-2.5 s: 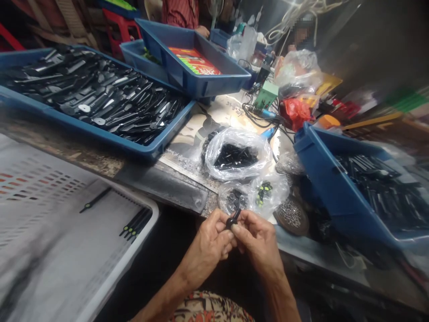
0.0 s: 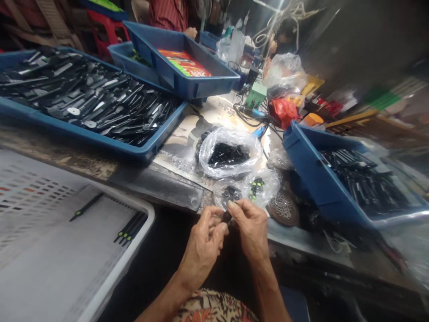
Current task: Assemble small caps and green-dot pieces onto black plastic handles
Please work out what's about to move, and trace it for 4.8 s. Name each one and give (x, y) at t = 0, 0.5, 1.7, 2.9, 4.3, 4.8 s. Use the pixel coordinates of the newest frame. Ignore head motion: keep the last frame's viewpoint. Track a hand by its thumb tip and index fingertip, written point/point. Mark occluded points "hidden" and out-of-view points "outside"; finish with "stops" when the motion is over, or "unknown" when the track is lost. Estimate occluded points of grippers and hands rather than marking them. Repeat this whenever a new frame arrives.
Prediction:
black plastic compass handle: (226, 219) (223, 211) (217, 210) (220, 210) (221, 204) (222, 205)
left hand: (226, 221)/(225, 216) (221, 213)/(223, 216) (216, 210)/(219, 211) (219, 209)/(222, 211) (219, 206)/(222, 204) (217, 209)/(222, 204)
right hand: (229, 202)/(233, 218) (275, 197)/(271, 195) (245, 195)/(237, 194) (257, 188)/(252, 186) (224, 208)/(227, 201) (223, 209)/(227, 201)

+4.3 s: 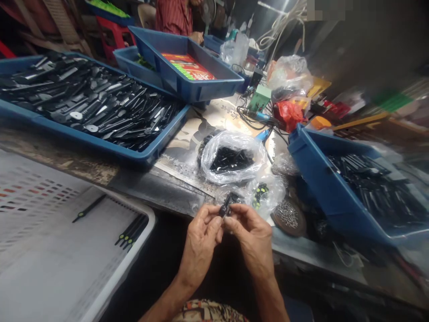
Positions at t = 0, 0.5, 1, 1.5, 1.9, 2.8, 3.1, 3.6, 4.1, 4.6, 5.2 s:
black plastic compass handle: (224, 213) (225, 213) (222, 213) (219, 214) (217, 213) (219, 213) (220, 211) (216, 207) stops
left hand: (222, 216)/(225, 213) (219, 218)/(225, 212) (217, 219)/(223, 215) (213, 219)/(219, 213) (212, 219)/(218, 213) (215, 216)/(221, 212) (216, 213)/(223, 210) (215, 204)/(215, 208) stops
right hand: (227, 217)/(230, 209) (225, 218)/(230, 209) (223, 218)/(227, 210) (221, 219)/(223, 210) (221, 217)/(220, 212) (227, 210)/(223, 222) (230, 206)/(224, 221) (229, 195)/(224, 214) (234, 206)/(227, 202) (236, 210)/(229, 214) (235, 210)/(228, 217)

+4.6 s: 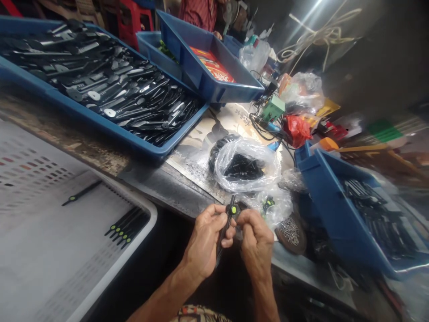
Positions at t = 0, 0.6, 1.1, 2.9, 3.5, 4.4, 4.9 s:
black plastic compass handle: (229, 216) (229, 217) (229, 216) (224, 213) (229, 222) (231, 230) (226, 239)
small green-dot cap: (234, 210) (234, 210) (234, 209) (227, 204) (229, 212) (233, 218) (227, 219)
left hand: (229, 214)/(229, 215) (229, 213)/(230, 214) (229, 212)/(229, 214) (228, 217)/(227, 208) (231, 230)/(231, 229) (232, 237)/(236, 234) (229, 241)/(234, 234)
right hand: (248, 221)/(240, 224) (248, 221)/(240, 228) (249, 222)/(240, 220) (231, 232)/(231, 215) (230, 240)/(235, 217) (238, 250)/(238, 225) (231, 250)/(231, 226)

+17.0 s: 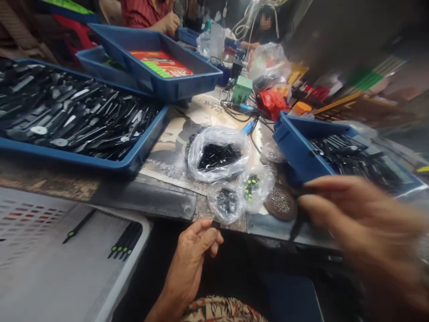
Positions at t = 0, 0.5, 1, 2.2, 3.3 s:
black plastic handle piece: hidden (219, 235) (222, 237) (214, 233) (207, 232)
left hand: (218, 227)/(219, 228) (222, 236)/(225, 234) (225, 236)/(232, 243) (217, 237)/(218, 238) (209, 236)/(205, 234)

